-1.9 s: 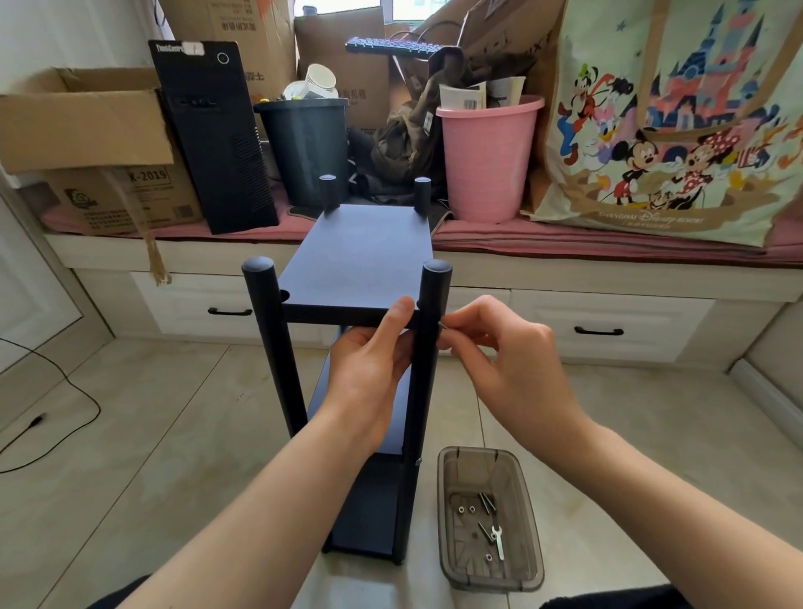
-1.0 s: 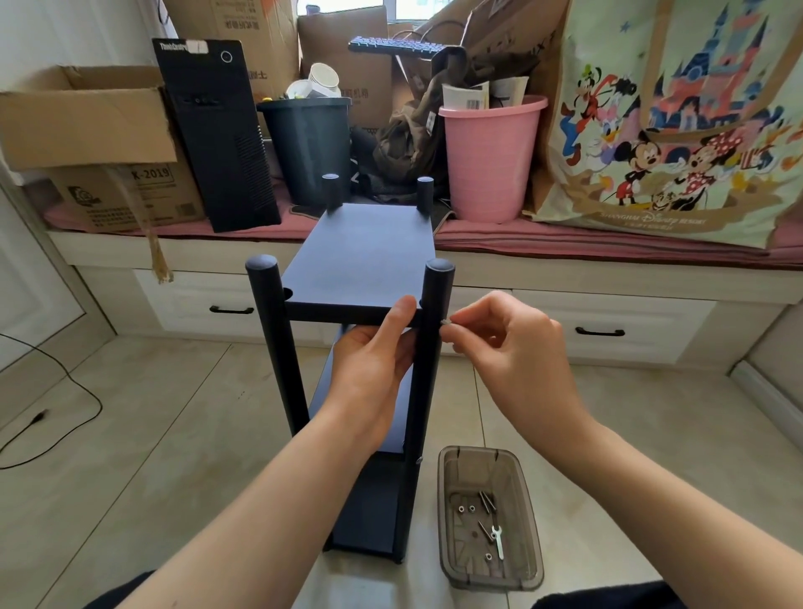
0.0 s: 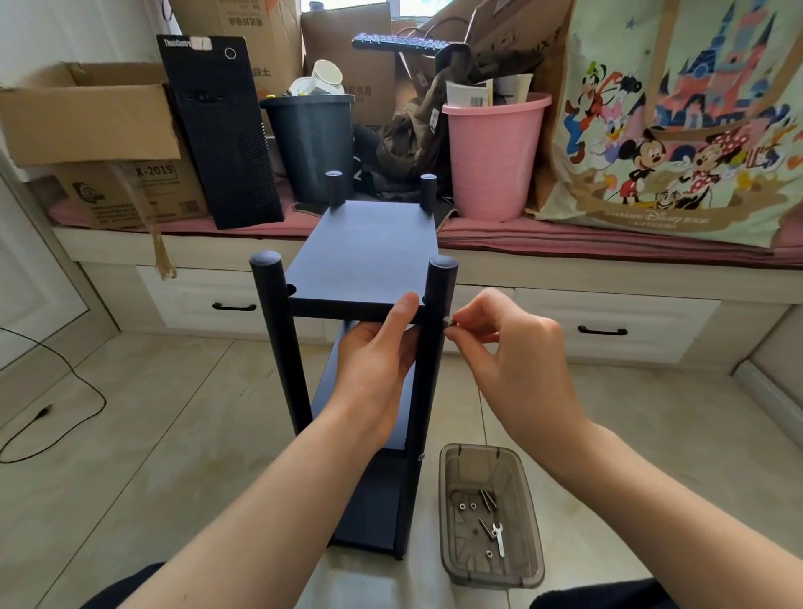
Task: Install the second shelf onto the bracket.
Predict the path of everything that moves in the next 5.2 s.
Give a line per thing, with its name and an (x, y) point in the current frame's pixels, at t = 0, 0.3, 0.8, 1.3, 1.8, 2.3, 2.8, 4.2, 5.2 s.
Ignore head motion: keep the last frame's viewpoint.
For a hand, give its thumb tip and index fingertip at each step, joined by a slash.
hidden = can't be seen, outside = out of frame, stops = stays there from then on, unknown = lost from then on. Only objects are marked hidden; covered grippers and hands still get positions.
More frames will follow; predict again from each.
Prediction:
black three-tier shelf rack: (366, 373) (367, 373) (366, 373) (367, 373) (371, 377) (373, 374) (376, 370) (402, 336) (365, 379)
left hand: (413, 297)/(425, 302) (413, 296)/(424, 300) (413, 295)/(433, 302) (414, 295)/(427, 302) (412, 312)/(401, 301) (448, 315)/(422, 286) (446, 315)/(421, 286) (445, 309)/(417, 296) (445, 313)/(414, 288)
right hand: (448, 329)/(455, 327) (443, 322)/(452, 325) (442, 314)/(447, 326) (439, 317)/(449, 325) (451, 316)/(449, 320) (469, 315)/(460, 314) (489, 440)/(484, 443) (471, 498)/(466, 508) (425, 370)/(423, 379)

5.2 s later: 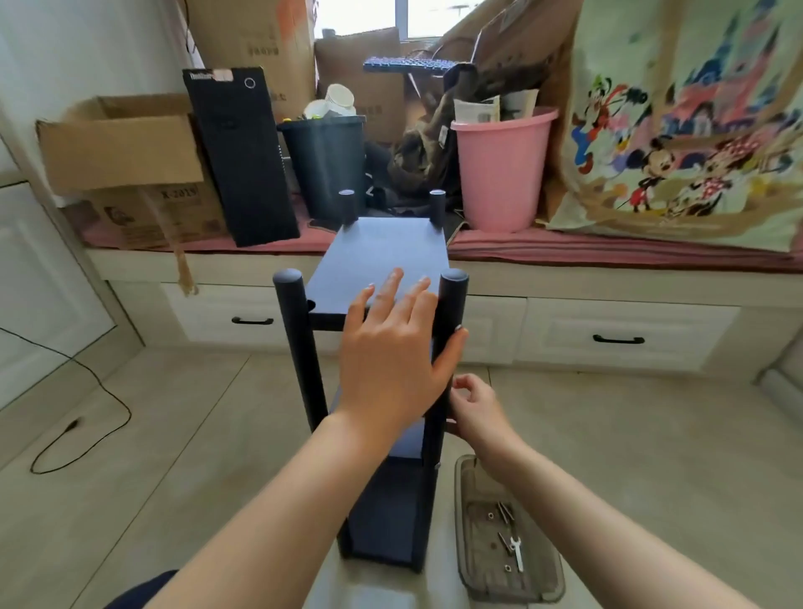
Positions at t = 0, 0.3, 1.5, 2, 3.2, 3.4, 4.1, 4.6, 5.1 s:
black three-tier shelf rack: (380, 389) (360, 394) (226, 454) (268, 457) (259, 458) (267, 458) (274, 463) (270, 464) (257, 464)
silver bolt: hidden hidden (116, 507) (161, 557) (170, 588) (177, 596) (176, 607) outside (174, 607)
left hand: (456, 324)/(426, 300) (427, 320)/(396, 295) (112, 510)/(84, 510) (160, 560)/(137, 561) (180, 590)/(191, 510) (182, 589)/(189, 541) (181, 602)/(167, 567) (184, 605)/(184, 563) (188, 604)/(182, 527)
right hand: (438, 379)/(437, 389) (414, 373)/(410, 387) (214, 457)/(218, 460) (249, 482)/(253, 488) (193, 458)/(186, 469) (189, 417)/(187, 424) (174, 455)/(185, 443) (173, 446)/(184, 436) (208, 519)/(200, 522)

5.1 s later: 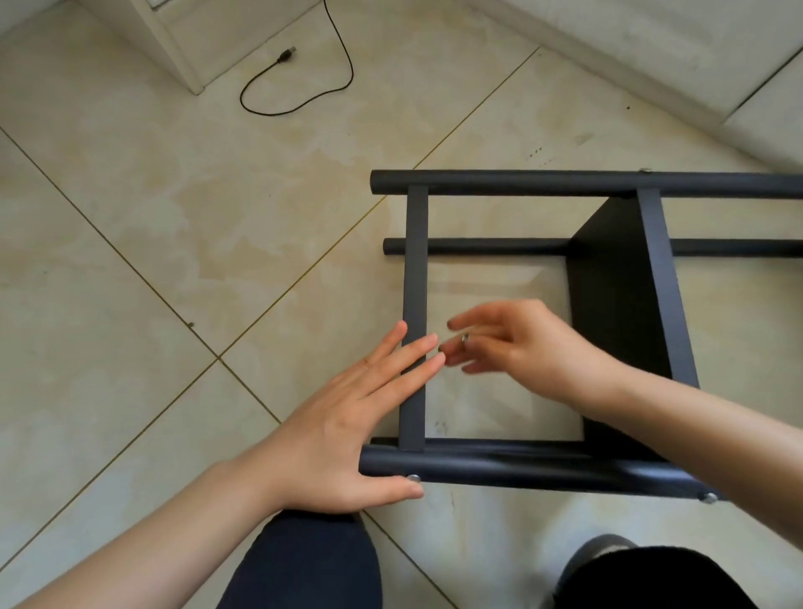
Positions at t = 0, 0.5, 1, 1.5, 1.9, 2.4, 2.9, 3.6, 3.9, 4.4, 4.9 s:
small silver nut: (464, 339) (459, 414) (452, 423) (430, 430) hidden hidden hidden hidden hidden hidden hidden
left hand: (429, 477)/(439, 345) (429, 475)/(444, 357) (426, 477)/(443, 360) (427, 479)/(439, 362) (426, 479)/(441, 371) (427, 480)/(442, 372) (426, 479)/(440, 374) (426, 482)/(440, 386) stops
right hand: (467, 339)/(448, 329) (455, 409)/(443, 423) (455, 423)/(434, 430) (434, 428)/(425, 426) (418, 434)/(413, 434) (410, 432)/(404, 434) (410, 435)/(415, 443) stops

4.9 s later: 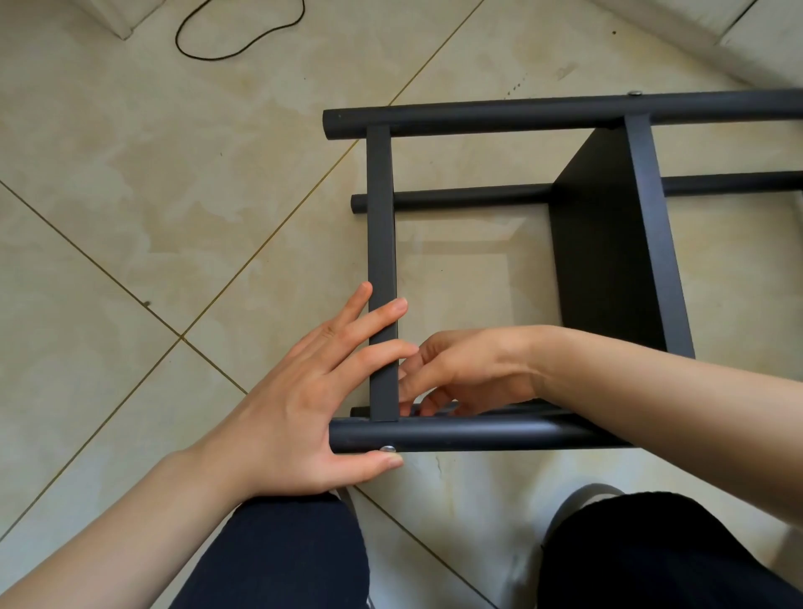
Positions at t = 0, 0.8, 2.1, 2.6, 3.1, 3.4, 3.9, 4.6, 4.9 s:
left hand: (401, 452)/(415, 344) (401, 452)/(415, 345) (403, 452)/(416, 344) (403, 452)/(413, 344) (403, 452)/(413, 345) (401, 452)/(415, 344) (403, 451)/(416, 343) (401, 451)/(415, 343) (401, 456)/(414, 327)

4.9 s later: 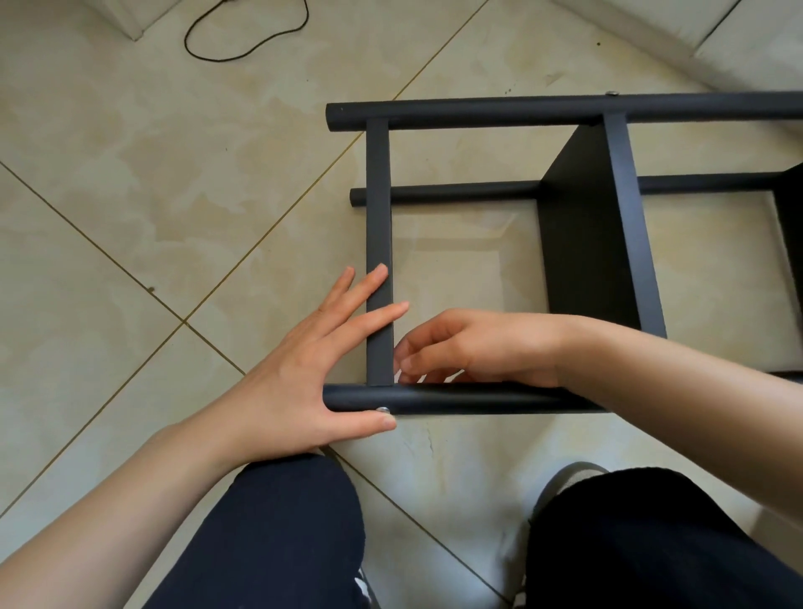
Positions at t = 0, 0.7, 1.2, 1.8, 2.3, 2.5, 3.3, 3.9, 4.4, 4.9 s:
black three-tier shelf rack: (596, 251) (613, 265) (651, 253) hidden hidden hidden hidden hidden hidden hidden
silver bolt: (383, 409) (392, 390) (385, 367) hidden hidden hidden hidden hidden hidden hidden
left hand: (395, 418)/(409, 299) (388, 389)/(378, 318) (387, 330)/(381, 272) unknown
right hand: (399, 369)/(393, 384) (430, 383)/(458, 393) (436, 340)/(465, 367) unknown

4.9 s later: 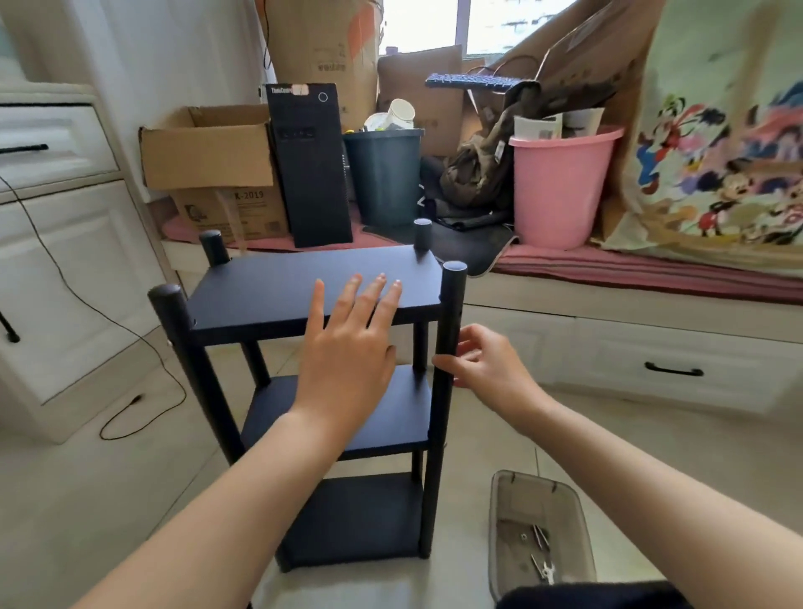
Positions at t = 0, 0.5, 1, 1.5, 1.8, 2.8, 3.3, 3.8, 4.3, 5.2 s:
black three-tier shelf rack: (341, 412) (360, 420) (341, 411) (338, 409) (341, 409) (346, 410) (347, 413) (358, 408) (382, 420) (417, 408)
translucent gray plastic box: (540, 537) (540, 537) (540, 537) (540, 537) (540, 537) (540, 537) (540, 537) (538, 548) outside outside
left hand: (385, 343)/(390, 279) (420, 331)/(423, 292) (402, 321)/(399, 290) (398, 321)/(390, 289) (400, 318)/(393, 289) (405, 318)/(397, 289) (396, 315)/(395, 299) (415, 308)/(404, 295) (448, 321)/(439, 300) (473, 325)/(454, 312)
right hand: (432, 355)/(444, 347) (448, 371)/(450, 364) (422, 362)/(421, 350) (413, 362)/(414, 348) (416, 362)/(418, 348) (417, 368)/(417, 360) (513, 491)/(515, 511) (501, 593)/(521, 599) outside outside

